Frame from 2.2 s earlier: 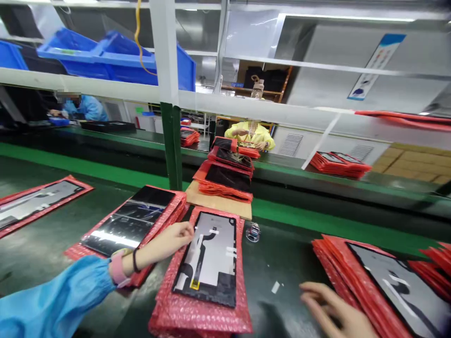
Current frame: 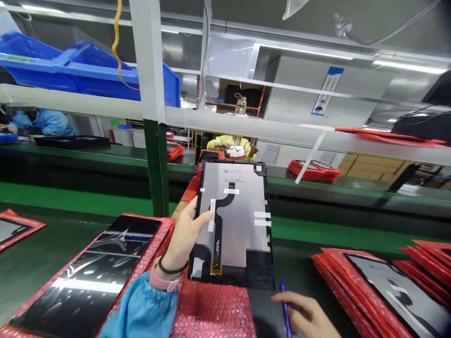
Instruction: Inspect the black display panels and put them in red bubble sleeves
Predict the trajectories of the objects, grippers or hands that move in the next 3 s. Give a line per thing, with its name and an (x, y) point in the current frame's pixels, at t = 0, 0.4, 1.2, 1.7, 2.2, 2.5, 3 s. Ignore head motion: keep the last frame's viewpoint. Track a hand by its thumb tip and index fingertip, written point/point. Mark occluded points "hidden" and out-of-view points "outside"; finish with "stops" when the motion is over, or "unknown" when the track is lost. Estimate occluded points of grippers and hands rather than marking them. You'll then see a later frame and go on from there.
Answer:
black display panel: (233, 223) (224, 216) (223, 218) (230, 219) (233, 213) (247, 217) (220, 205)
blue pen-like tool: (285, 310) (331, 265) (281, 241) (280, 230) (274, 239) (289, 250) (280, 242)
clear protective film: hidden hidden hidden (234, 221) (244, 216) (230, 195) (202, 189)
left hand: (215, 208)/(213, 193) (208, 205)/(209, 190) (210, 208)/(209, 194) (207, 221)/(228, 217) (227, 247)/(240, 249) (208, 203)/(208, 210) (181, 197)/(183, 198)
right hand: (289, 303)/(277, 297) (301, 230)/(300, 239) (246, 217)/(253, 227) (281, 216)/(249, 211) (261, 230)/(245, 228) (278, 242)/(256, 230) (261, 222)/(255, 210)

